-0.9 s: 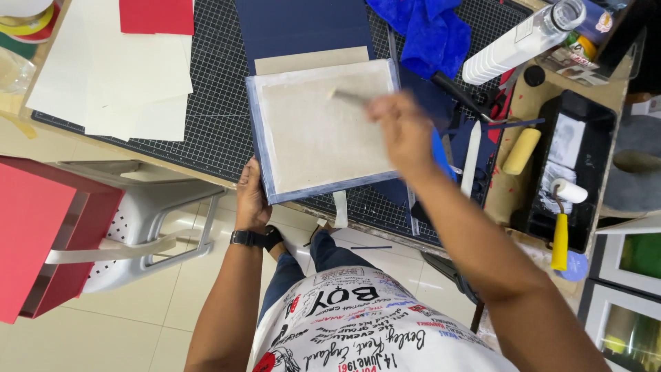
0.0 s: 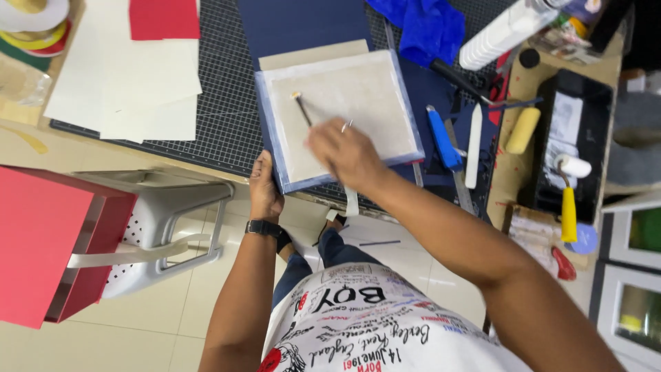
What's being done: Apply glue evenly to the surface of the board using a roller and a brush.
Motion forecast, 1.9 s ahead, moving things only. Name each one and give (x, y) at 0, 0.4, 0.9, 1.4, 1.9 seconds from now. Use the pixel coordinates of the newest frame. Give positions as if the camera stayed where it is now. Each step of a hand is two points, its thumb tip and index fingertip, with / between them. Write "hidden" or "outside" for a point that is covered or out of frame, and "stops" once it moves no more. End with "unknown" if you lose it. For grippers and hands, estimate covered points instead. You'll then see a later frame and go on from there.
thin dark-handled paintbrush: (313, 128) (384, 111) (385, 158) (418, 173) (593, 209)
left hand: (265, 152)/(271, 150) (266, 149)/(272, 148) (264, 148)/(273, 148) (269, 143)/(281, 146) (269, 149)/(286, 144)
right hand: (310, 145)/(309, 141) (386, 100)/(385, 104) (384, 174)/(381, 164) (414, 188)/(411, 176) (596, 203)/(591, 201)

